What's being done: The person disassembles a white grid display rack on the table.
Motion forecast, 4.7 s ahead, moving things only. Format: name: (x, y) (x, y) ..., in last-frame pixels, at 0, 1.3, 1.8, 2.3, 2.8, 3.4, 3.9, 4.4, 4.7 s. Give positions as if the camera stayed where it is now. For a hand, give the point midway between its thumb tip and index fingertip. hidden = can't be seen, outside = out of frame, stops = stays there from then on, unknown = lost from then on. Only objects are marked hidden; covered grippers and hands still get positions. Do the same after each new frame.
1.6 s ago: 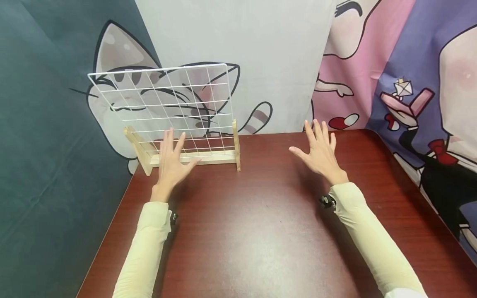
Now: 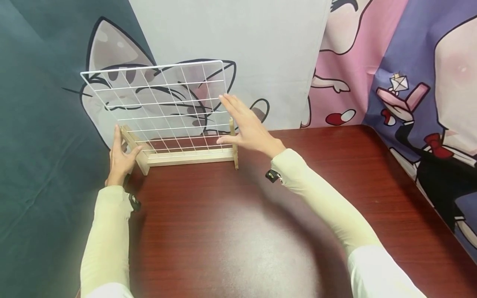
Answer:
right hand: (217, 118) (194, 106) (195, 102) (198, 96) stops

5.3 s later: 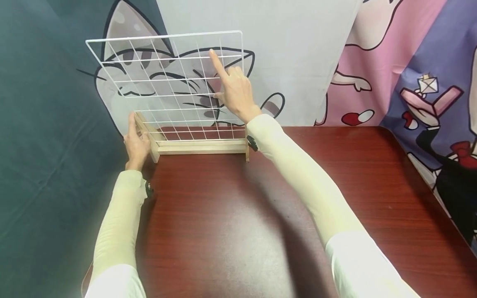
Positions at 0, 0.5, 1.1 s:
white wire grid panel: (180, 90) (175, 79) (173, 72)
right hand: (211, 73) (210, 60) (209, 52)

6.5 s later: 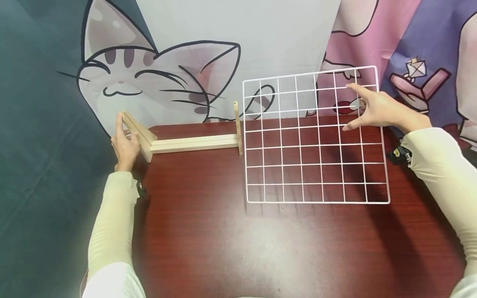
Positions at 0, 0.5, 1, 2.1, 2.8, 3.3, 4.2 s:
white wire grid panel: (314, 136) (315, 161) (315, 172) (313, 189) (313, 191) stops
right hand: (347, 105) (342, 131) (340, 146) (332, 162) (331, 168) (335, 174) (336, 175)

